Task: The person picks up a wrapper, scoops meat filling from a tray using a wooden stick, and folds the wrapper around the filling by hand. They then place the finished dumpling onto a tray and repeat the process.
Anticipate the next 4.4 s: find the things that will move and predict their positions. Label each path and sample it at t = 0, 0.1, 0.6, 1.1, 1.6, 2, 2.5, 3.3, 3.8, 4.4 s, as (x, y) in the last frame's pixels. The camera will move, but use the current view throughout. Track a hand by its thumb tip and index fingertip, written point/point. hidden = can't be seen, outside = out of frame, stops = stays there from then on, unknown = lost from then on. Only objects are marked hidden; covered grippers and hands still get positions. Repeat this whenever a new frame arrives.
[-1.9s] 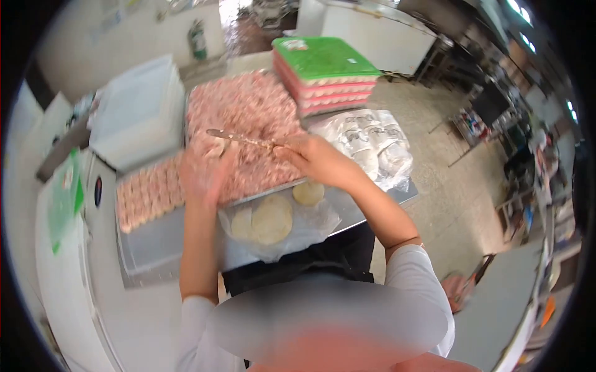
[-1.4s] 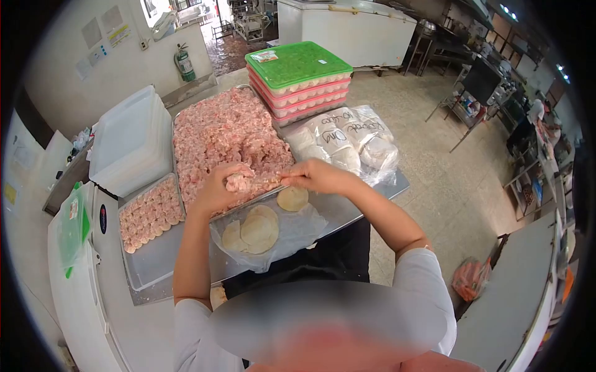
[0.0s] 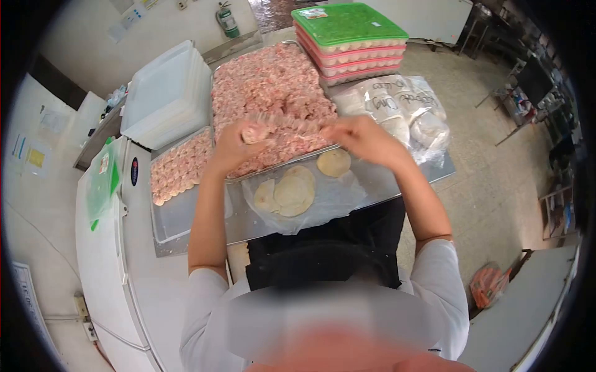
wooden filling stick: (296, 125) (278, 142) (313, 125) (268, 133) (293, 124) (296, 113) (293, 104) (293, 99) (291, 98) (292, 126)
meat dumpling in round wrapper: (252, 134) (258, 134) (243, 135) (249, 128) (233, 128) (151, 193) (153, 200) (212, 178) stops
left hand: (270, 141)/(263, 114) (270, 147)/(266, 127) (261, 145)/(251, 118) (261, 141)/(254, 122) (250, 137)/(244, 118) (164, 200)/(149, 184) (158, 202)/(139, 191) (207, 187)/(194, 170) (204, 186)/(191, 170) (295, 202)/(294, 191)
right hand: (327, 137)/(328, 135) (312, 151)/(309, 146) (338, 128)/(338, 122) (307, 133)/(302, 123) (321, 131)/(319, 124) (305, 123)/(299, 123) (307, 123)/(302, 123) (307, 125)/(302, 123) (311, 117)/(308, 116) (308, 125)/(312, 123)

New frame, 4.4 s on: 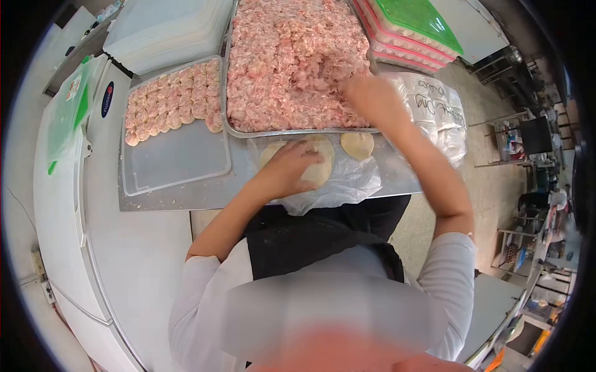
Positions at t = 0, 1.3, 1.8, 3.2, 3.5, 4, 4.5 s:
wooden filling stick: (335, 91) (333, 128) (327, 73) (339, 88) (339, 103) (325, 85) (351, 80)
meat dumpling in round wrapper: (314, 166) (313, 148) (298, 56) (282, 82) (278, 84) (284, 77) (281, 81)
left hand: (316, 178)/(318, 166) (314, 140)/(314, 131) (258, 42)/(291, 35) (300, 103)/(286, 69) (291, 101)/(272, 63) (300, 96)/(295, 77) (303, 98)/(298, 59)
right hand: (355, 97)/(359, 96) (347, 139)/(351, 136) (342, 88)/(340, 77) (373, 108)/(371, 98) (369, 114)/(371, 109) (365, 105)/(363, 93) (390, 110)/(384, 98)

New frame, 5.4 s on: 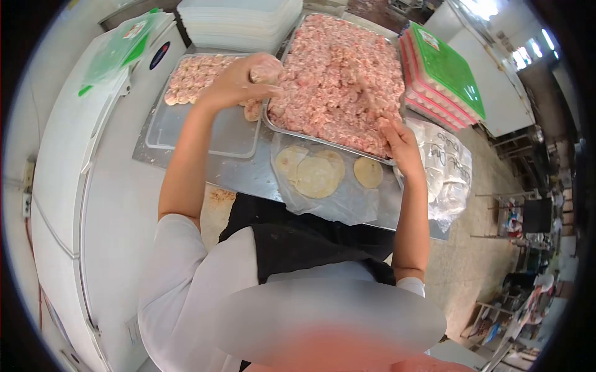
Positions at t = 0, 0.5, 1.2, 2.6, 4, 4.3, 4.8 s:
wooden filling stick: (372, 102) (386, 92) (311, 85) (382, 109) (371, 134) (380, 110) (357, 126)
meat dumpling in round wrapper: (264, 72) (238, 112) stops
meat dumpling in round wrapper: hidden (315, 177) (315, 177) (335, 108) (304, 81) (336, 88) (330, 100)
left hand: (276, 91)/(267, 63) (240, 119)/(228, 91) (297, 119)/(296, 81) (326, 96)/(333, 93) (305, 97)/(313, 62) (337, 105)/(344, 72) (328, 122)/(328, 87)
right hand: (382, 123)/(373, 121) (390, 123)/(379, 120) (343, 114)/(339, 101) (392, 123)/(381, 130) (385, 143)/(390, 151) (396, 122)/(389, 125) (378, 144)/(375, 135)

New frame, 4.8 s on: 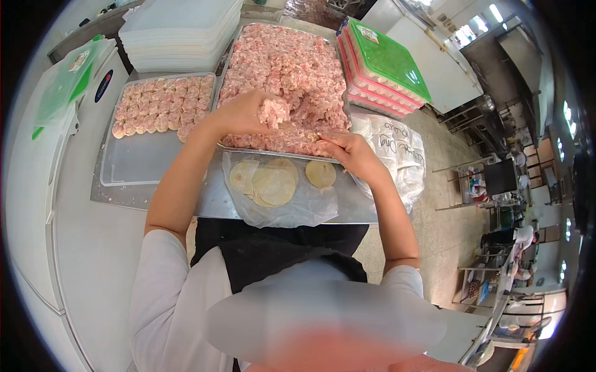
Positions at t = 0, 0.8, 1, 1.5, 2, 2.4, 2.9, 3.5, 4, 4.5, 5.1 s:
wooden filling stick: (303, 133) (298, 125) (313, 120) (322, 116) (319, 114) (314, 101) (344, 98) (326, 100) (311, 128) (327, 110) (303, 104)
meat dumpling in round wrapper: (273, 112) (282, 108) (272, 106) (270, 107) (267, 111) (198, 94) (175, 134) stops
meat dumpling in round wrapper: hidden hidden hidden hidden hidden hidden (276, 183) (276, 183) (273, 183) (278, 114) (253, 93)
left hand: (274, 134)/(269, 98) (286, 129)/(291, 98) (280, 129)/(278, 104) (284, 124)/(288, 96) (276, 129)/(277, 107) (205, 115)/(202, 91) (178, 145)/(165, 112) (250, 176)/(256, 157) (273, 179)/(277, 176) (271, 102)/(279, 96) (221, 71)/(257, 71)
right hand: (326, 147)/(322, 138) (330, 148)/(325, 143) (339, 136)/(339, 128) (357, 140)/(353, 135) (353, 132)/(354, 122) (327, 128)/(324, 129) (345, 127)/(333, 125) (356, 102)/(359, 102) (322, 132)/(325, 134) (333, 123)/(325, 127) (332, 129)/(333, 117)

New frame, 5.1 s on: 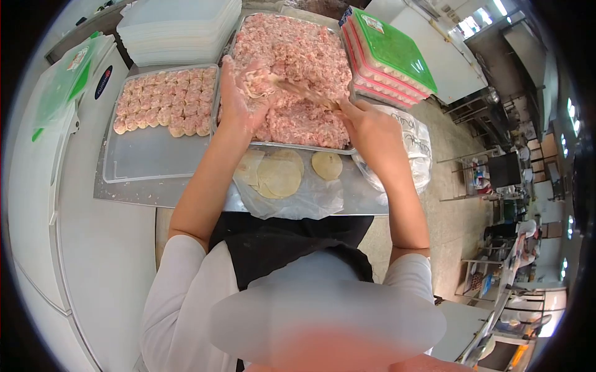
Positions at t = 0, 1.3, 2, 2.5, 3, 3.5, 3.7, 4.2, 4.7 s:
wooden filling stick: (310, 95) (341, 108) (333, 122) (313, 104) (313, 93) (333, 94) (332, 97) (332, 104) (337, 116)
meat dumpling in round wrapper: (258, 84) (273, 102) (284, 100) (274, 90) (231, 77) (154, 130) (163, 133) stops
meat dumpling in round wrapper: hidden hidden hidden hidden hidden hidden (279, 175) (279, 175) (288, 165)
left hand: (225, 62)/(262, 62) (282, 114)/(275, 89) (297, 126)/(296, 95) (282, 104)/(275, 80) (245, 94)/(244, 74) (162, 140)/(147, 113) (170, 137)/(155, 109) (271, 176)/(275, 163) (287, 165)/(289, 158)
right hand: (340, 120)/(341, 107) (369, 135)/(368, 128) (359, 143)/(363, 135) (339, 125)/(338, 113) (334, 118)/(334, 104) (342, 124)/(335, 117) (339, 125)/(332, 118) (357, 114)/(357, 115) (353, 124)/(354, 126)

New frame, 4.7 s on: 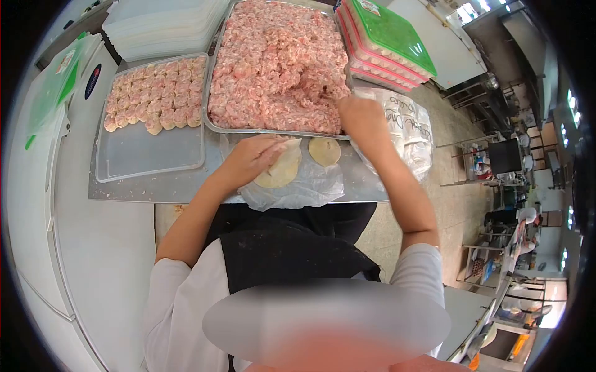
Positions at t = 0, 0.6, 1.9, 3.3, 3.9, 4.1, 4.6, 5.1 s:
wooden filling stick: (333, 100) (308, 103) (303, 82) (323, 110) (302, 89) (325, 79) (323, 81) (336, 64)
meat dumpling in round wrapper: (283, 153) (270, 151) (265, 70) (274, 80) (270, 80) (274, 77) (145, 93) (140, 130)
left hand: (282, 153)/(283, 145) (271, 142)/(279, 139) (230, 47)/(269, 41) (285, 104)/(275, 79) (280, 95)/(271, 71) (284, 97)/(275, 67) (151, 108)/(145, 90) (148, 139)/(129, 115)
right hand: (350, 108)/(351, 110) (328, 111)/(331, 114) (332, 103)/(332, 92) (345, 124)/(347, 116) (341, 116)/(341, 103) (355, 106)/(354, 95) (334, 100)/(325, 101) (343, 99)/(333, 96)

